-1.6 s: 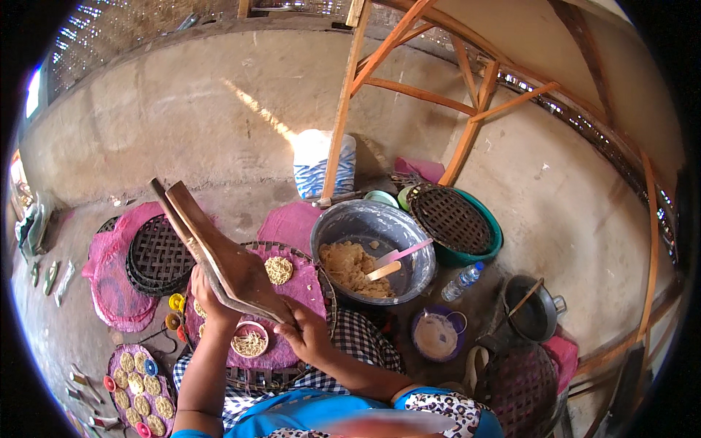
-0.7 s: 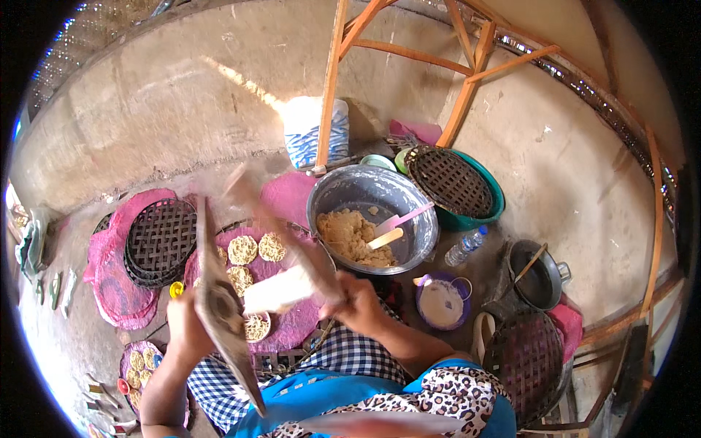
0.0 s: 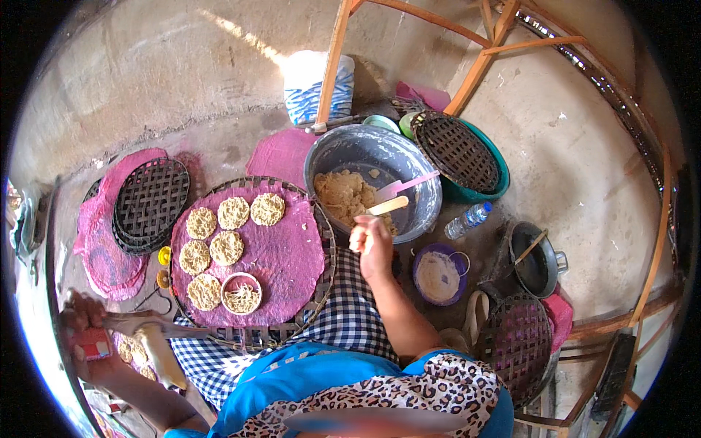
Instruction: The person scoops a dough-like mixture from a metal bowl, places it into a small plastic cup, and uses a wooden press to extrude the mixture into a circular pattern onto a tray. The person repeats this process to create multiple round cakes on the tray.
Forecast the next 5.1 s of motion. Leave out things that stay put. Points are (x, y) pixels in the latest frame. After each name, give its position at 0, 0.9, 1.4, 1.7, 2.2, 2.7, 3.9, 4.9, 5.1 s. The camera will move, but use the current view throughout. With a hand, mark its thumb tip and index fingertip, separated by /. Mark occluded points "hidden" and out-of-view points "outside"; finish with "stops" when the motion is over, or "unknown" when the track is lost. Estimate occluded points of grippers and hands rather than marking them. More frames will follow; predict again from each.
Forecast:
wooden press handle with red barrel: (68, 345) (101, 350) (93, 346) (89, 345) (98, 341) (99, 342) (97, 338) (106, 330) (102, 332)
wooden press handle with white plunger: (149, 332) (146, 343) (145, 343) (144, 345) (145, 340) (144, 342) (146, 339) stops
wooden spatula: (388, 206) (388, 206) (388, 206) (388, 206) (381, 215) (397, 172) (392, 203) (365, 203) (369, 207)
left hand: (72, 345)/(72, 318) (103, 347)/(98, 330) (94, 339)/(95, 323) (93, 341)/(93, 326) (102, 332)/(99, 317) (102, 333)/(100, 320) (101, 328)/(96, 314) (109, 319)/(103, 304) (110, 324)/(103, 309)
right hand: (376, 219)/(357, 221) (380, 232)/(361, 239) (375, 235)/(362, 240) (354, 237)/(351, 236) (389, 210)/(392, 212) (400, 172)/(400, 175) (410, 210)/(409, 210) (371, 208)/(373, 208) (381, 210)/(381, 209)

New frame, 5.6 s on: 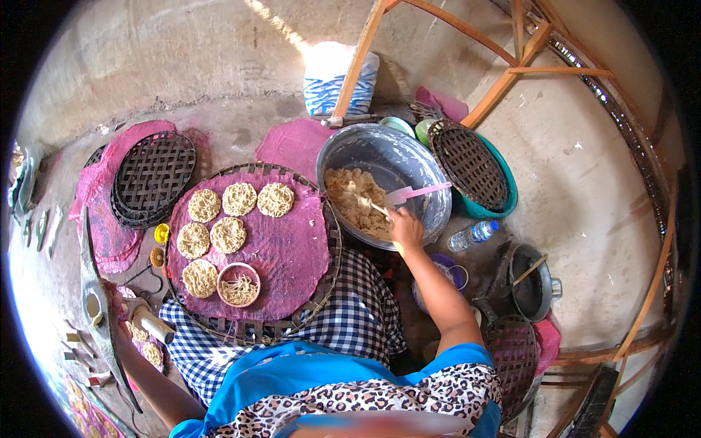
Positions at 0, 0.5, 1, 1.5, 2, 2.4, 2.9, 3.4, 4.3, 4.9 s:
wooden press handle with red barrel: (95, 307) (93, 298) (101, 281) (269, 197) (296, 174) (280, 180) (274, 188) (272, 192) (275, 203) (276, 199)
wooden press handle with white plunger: (140, 314) (140, 312) (138, 317) (185, 242) (241, 247) (230, 244) (216, 243) stops
wooden spatula: (380, 209) (398, 217) (414, 231) stops
lump of dough: hidden hidden (355, 192) (394, 162) (316, 153) (289, 162) (296, 169) (296, 175) (293, 199) (294, 200)
left hand: (99, 298)/(93, 281) (96, 292)/(90, 275) (98, 256)/(93, 233) (272, 201)/(267, 160) (310, 178)/(298, 155) (293, 181)/(284, 157) (293, 192)/(285, 160) (291, 196)/(284, 168) (289, 206)/(282, 178) (285, 205)/(282, 175)
right hand: (390, 219)/(388, 211) (399, 215)/(400, 210) (355, 192)/(350, 188) (400, 161)/(394, 143) (363, 224)/(357, 121) (321, 245)/(302, 148) (337, 231)/(324, 149) (339, 229)/(324, 161) (283, 268)/(286, 194) (326, 258)/(305, 178)

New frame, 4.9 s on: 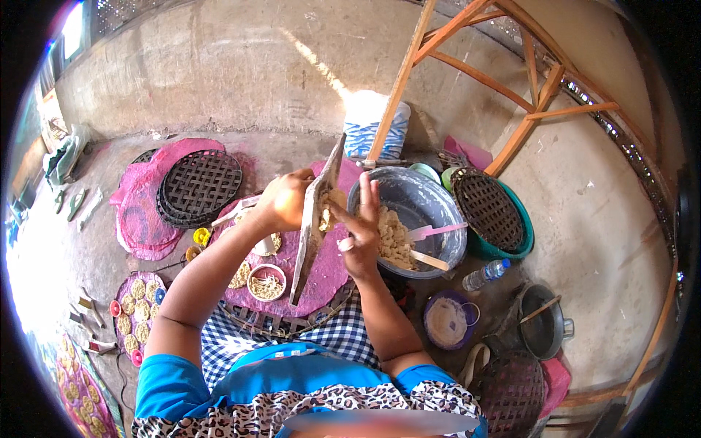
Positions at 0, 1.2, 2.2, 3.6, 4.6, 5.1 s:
wooden press handle with red barrel: (312, 210) (324, 213) (323, 200) (245, 197) (269, 259) (289, 262)
wooden press handle with white plunger: (259, 237) (262, 235) (263, 228) (333, 255) (298, 280) (325, 256)
lump of dough: (326, 210) (335, 210) (333, 193) (247, 192) hidden hidden
left hand: (318, 216)/(319, 192) (327, 218)/(324, 196) (329, 203)/(328, 182) (261, 204)/(257, 182) (273, 269)/(275, 256) (282, 282)/(349, 314)
right hand: (344, 249)/(336, 193) (334, 220)/(338, 204) (348, 240)/(339, 183) (350, 213)/(314, 216) (280, 207)/(290, 166) (307, 171)/(289, 157)

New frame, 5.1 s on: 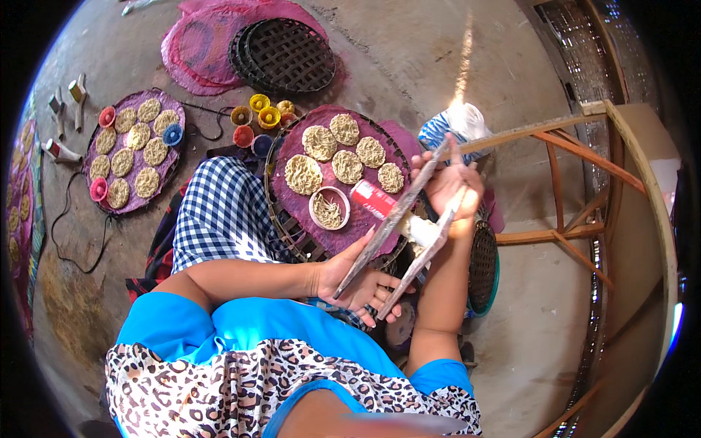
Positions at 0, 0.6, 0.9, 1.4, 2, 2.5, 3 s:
wooden press handle with red barrel: (391, 217) (352, 202) (358, 203) (369, 225) (369, 214) (354, 182) (404, 202)
wooden press handle with white plunger: (432, 238) (389, 199) (394, 201) (401, 224) (401, 218) (388, 181) (441, 224)
left hand: (371, 228)/(413, 293) (349, 217)/(387, 260) (356, 218)/(388, 260) (367, 241)/(392, 283) (365, 237)/(388, 280) (361, 210)/(391, 245) (392, 227)/(419, 288)
right hand: (470, 168)/(450, 135) (395, 119)/(378, 139) (407, 120)/(390, 143) (409, 142)/(396, 163) (432, 143)/(397, 146) (339, 226)/(352, 193) (333, 224)/(337, 194)

